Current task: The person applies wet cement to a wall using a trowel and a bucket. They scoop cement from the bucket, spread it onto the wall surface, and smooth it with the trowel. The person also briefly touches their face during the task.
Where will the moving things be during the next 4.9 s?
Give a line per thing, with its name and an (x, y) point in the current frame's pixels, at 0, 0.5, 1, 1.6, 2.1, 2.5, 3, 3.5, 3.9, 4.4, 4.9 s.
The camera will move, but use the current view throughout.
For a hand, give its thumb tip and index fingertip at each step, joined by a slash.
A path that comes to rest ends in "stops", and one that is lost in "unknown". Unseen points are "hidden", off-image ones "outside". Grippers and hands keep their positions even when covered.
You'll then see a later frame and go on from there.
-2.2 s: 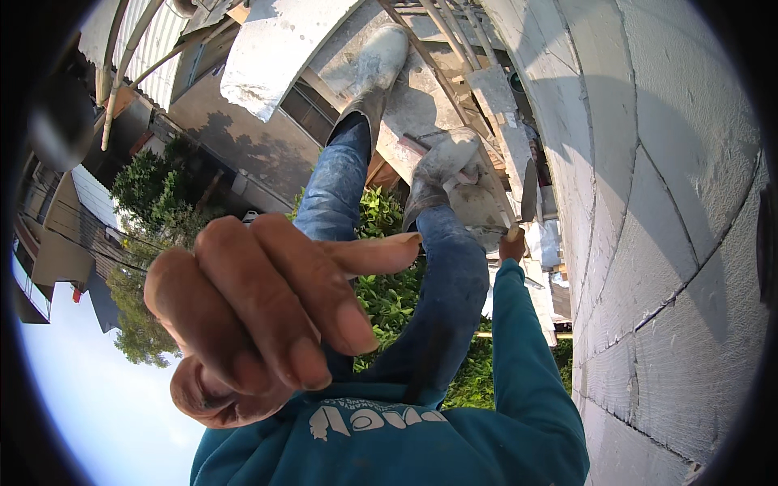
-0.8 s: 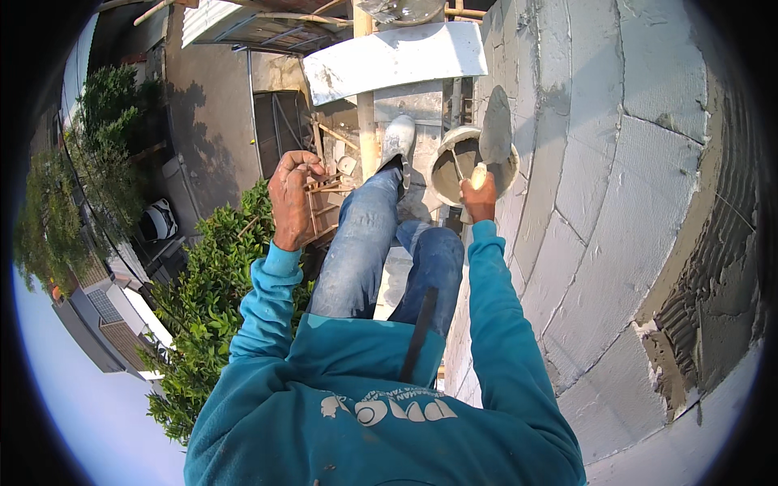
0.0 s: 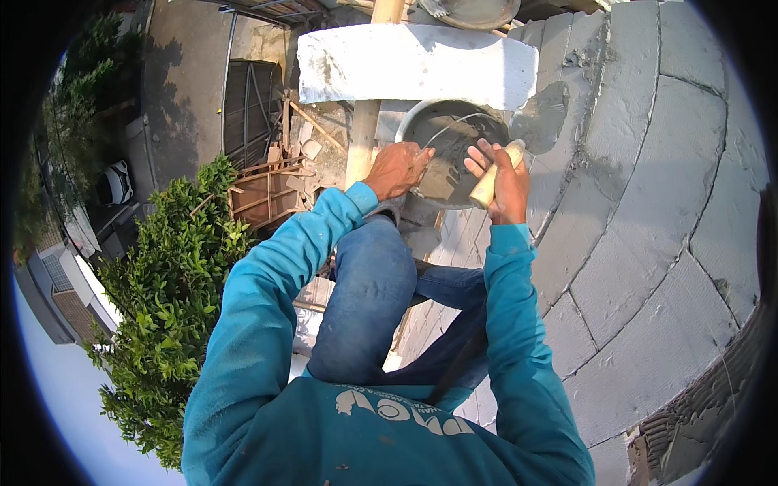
steel trowel with wooden handle: (530, 131) (495, 154) (441, 179) (540, 112) (521, 169) (451, 183) (487, 169) (490, 75) (519, 112) (399, 81) (433, 88)
white bucket of cement: (452, 152) (450, 155) (448, 155) (447, 167) (444, 155) (449, 161) (448, 157) (443, 150) (383, 151) (313, 176) (311, 175)
left hand: (432, 159)/(412, 168) (407, 119)/(408, 117) (402, 126)/(411, 129) (409, 160)/(410, 145) (413, 146)/(411, 134) (416, 149)/(417, 135) (412, 148)/(410, 147) (399, 167)/(399, 167) (347, 192)/(345, 181) (300, 229)/(305, 226) (301, 230)/(303, 228)
right hand: (499, 147)/(499, 148) (506, 200)/(513, 188) (441, 222)/(448, 214) (530, 161)/(543, 146) (521, 216)/(533, 199) (461, 221)/(468, 210) (492, 225)/(499, 217) (520, 121)/(526, 102) (523, 141)/(524, 148) (401, 101)/(405, 114) (443, 118)/(457, 111)

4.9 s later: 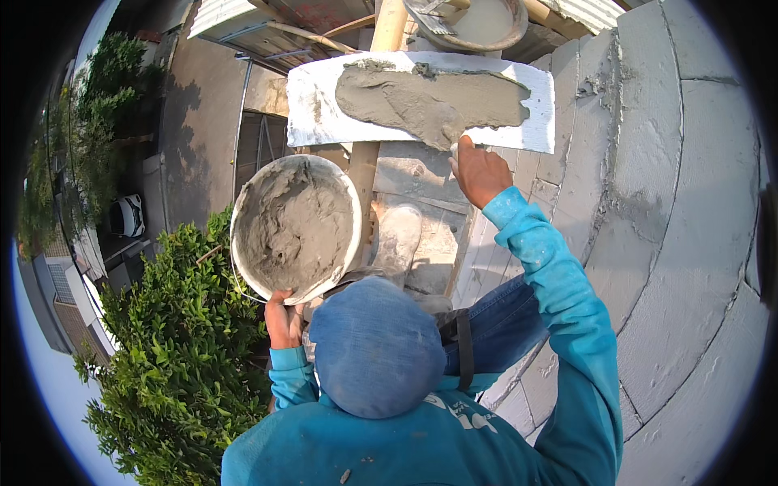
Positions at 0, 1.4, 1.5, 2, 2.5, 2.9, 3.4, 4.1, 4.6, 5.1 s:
steel trowel with wooden handle: (438, 125) (507, 167) (465, 167) (500, 136) (566, 96) (557, 151) (482, 116) (388, 137) (380, 146) (335, 121)
left hand: (286, 293)/(289, 291) (285, 286)/(288, 283) (286, 287)/(289, 284) (289, 289)/(290, 287) (288, 288)/(290, 285) (287, 290)/(288, 286) (292, 285)/(295, 282) (299, 291)/(301, 288) (301, 291)/(302, 288) (305, 291)/(305, 288)
right hand: (451, 161)/(468, 152) (491, 197)/(488, 207) (455, 201)/(458, 208) (500, 172)/(511, 180) (569, 114)/(577, 131) (554, 182)/(566, 189) (473, 139)/(475, 157) (404, 162)/(422, 166) (391, 177)/(408, 176) (344, 147)/(366, 138)

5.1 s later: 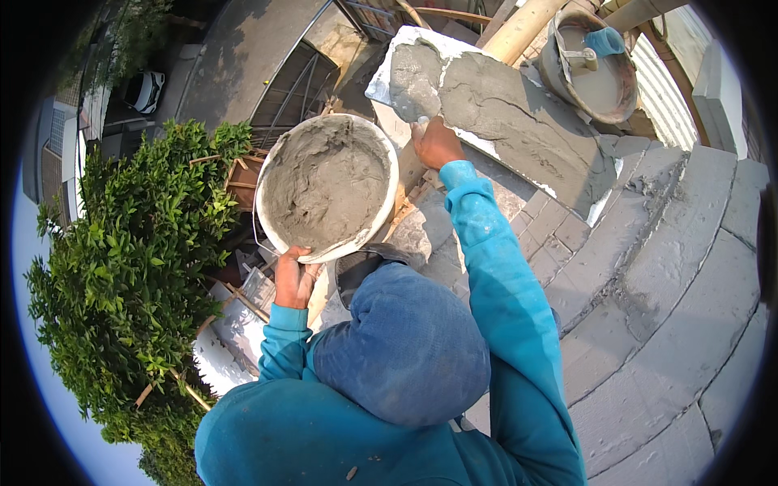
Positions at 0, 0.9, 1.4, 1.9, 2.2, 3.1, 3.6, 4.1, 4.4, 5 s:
steel trowel with wooden handle: (416, 97) (499, 91) (431, 141) (489, 170) (546, 227) (588, 241) (536, 268) (512, 309) (504, 324) (444, 374)
white bucket of cement: (326, 188) (329, 186) (331, 185) (329, 183) (327, 181) (366, 126) (508, 223) (512, 278) (514, 299) (464, 365)
left hand: (304, 250)/(304, 247) (304, 247)/(305, 247) (304, 246)/(305, 243) (298, 241)/(302, 241) (293, 240)/(297, 239) (295, 183)/(297, 177) (436, 205)/(441, 202) (483, 253)/(485, 251) (512, 262)/(505, 255) (488, 350)/(486, 336)
right hand: (412, 127)/(435, 129) (496, 119)/(513, 121) (432, 185)/(450, 181) (483, 218)/(500, 218) (527, 260)/(539, 264) (555, 292)/(566, 288) (536, 325)/(544, 318) (579, 319)/(564, 308) (533, 354)/(522, 336) (439, 407)/(439, 396)

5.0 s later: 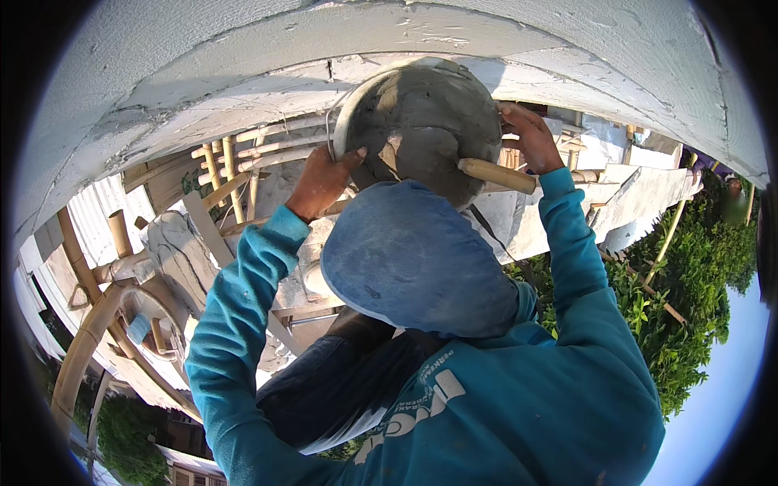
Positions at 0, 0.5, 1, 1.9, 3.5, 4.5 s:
steel trowel with wooden handle: (444, 160) (557, 227) (563, 245) (570, 273) (199, 194) (276, 145)
white bucket of cement: (418, 136) (543, 206) (540, 215) (534, 229) stops
left hand: (363, 156)/(356, 159) (485, 195)/(468, 185) (491, 187)/(480, 175) (238, 162)/(250, 150) (239, 433)/(235, 409) (223, 424)/(217, 397)
right hand: (507, 112)/(493, 112) (596, 205)/(590, 208) (583, 230)/(582, 228) (573, 311)/(580, 311) (250, 198)/(234, 184) (351, 167)/(319, 133)

